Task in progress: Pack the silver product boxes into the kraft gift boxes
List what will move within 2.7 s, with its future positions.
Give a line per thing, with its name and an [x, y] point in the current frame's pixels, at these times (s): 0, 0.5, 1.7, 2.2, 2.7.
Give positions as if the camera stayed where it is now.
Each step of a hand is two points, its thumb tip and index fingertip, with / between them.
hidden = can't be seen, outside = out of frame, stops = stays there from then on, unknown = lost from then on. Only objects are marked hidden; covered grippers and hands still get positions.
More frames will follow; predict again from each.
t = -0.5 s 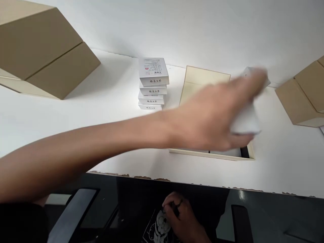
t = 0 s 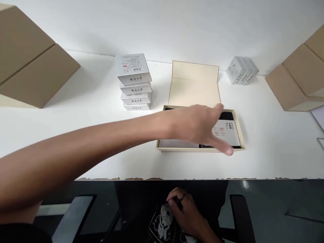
silver product box: [223, 133] [223, 133] [215, 133] [214, 134] [224, 136]
left hand: [229, 151]/[218, 118] [206, 159]/[206, 121] [202, 160]/[199, 128] [194, 81]/[198, 65] [189, 79]/[185, 62]
right hand: [169, 201]/[167, 204] [170, 229]/[166, 225] [214, 156]/[208, 137] [211, 153]/[203, 137] [237, 129]/[231, 121]

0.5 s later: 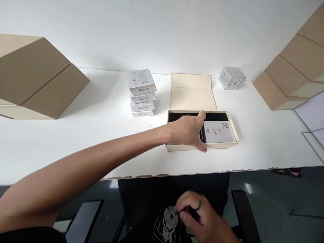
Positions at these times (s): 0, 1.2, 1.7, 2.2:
silver product box: [219, 132] [212, 131] [211, 132] [219, 131]
left hand: [206, 153]/[204, 121] [203, 153]/[198, 128] [191, 89]/[193, 75] [186, 87]/[182, 73]
right hand: [179, 217]/[175, 214] [213, 152]/[206, 136] [210, 149]/[202, 136] [228, 124]/[223, 119]

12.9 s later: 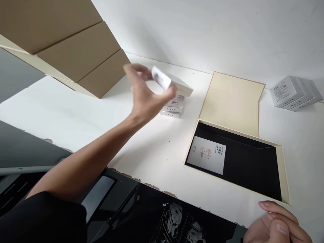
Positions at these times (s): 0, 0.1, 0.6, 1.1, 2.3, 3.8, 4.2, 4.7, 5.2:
silver product box: [171, 82] [160, 74] [215, 152] [209, 152] [206, 154] stops
silver product box: [174, 105] [174, 105] [174, 105] [174, 105] [169, 63] [246, 166] hidden hidden hidden
silver product box: [171, 114] [171, 114] [171, 114] [171, 114] [171, 114] [173, 81] [259, 156] [276, 172] [261, 176]
left hand: [177, 85]/[149, 71] [173, 69]/[140, 61] [238, 182]/[230, 161] [218, 191]/[219, 162] outside/[188, 36] [187, 71]/[153, 66] [304, 204]/[308, 171] [263, 183]/[268, 162] [246, 171]/[250, 160]
right hand: [269, 213]/[265, 223] [269, 213]/[265, 222] [265, 213]/[262, 220] [266, 211]/[261, 215] [264, 206]/[260, 210] [266, 205]/[263, 209] [269, 208]/[262, 209] [270, 213]/[262, 215] outside

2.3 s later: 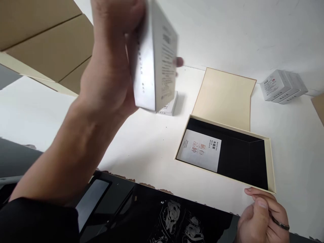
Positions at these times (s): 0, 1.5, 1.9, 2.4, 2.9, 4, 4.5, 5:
silver product box: [199, 151] [199, 151] [199, 151] [199, 151] [199, 151] [214, 162] [207, 163] [199, 164]
silver product box: [154, 57] [239, 159] hidden hidden hidden hidden hidden hidden
silver product box: [170, 107] [158, 75] [248, 148] [264, 161] [251, 165] [242, 162] [242, 167] [241, 170]
left hand: outside/[173, 29] [172, 65]/[137, 60] [291, 190]/[295, 160] [254, 174]/[260, 154] [238, 164]/[242, 153] [202, 178]/[221, 155] [200, 184]/[215, 167] [213, 150]/[211, 132]
right hand: [256, 195]/[253, 199] [258, 194]/[255, 198] [260, 197]/[254, 199] [262, 202]/[254, 204] outside [234, 178]/[233, 168] [241, 183]/[240, 180] [244, 184]/[231, 174]

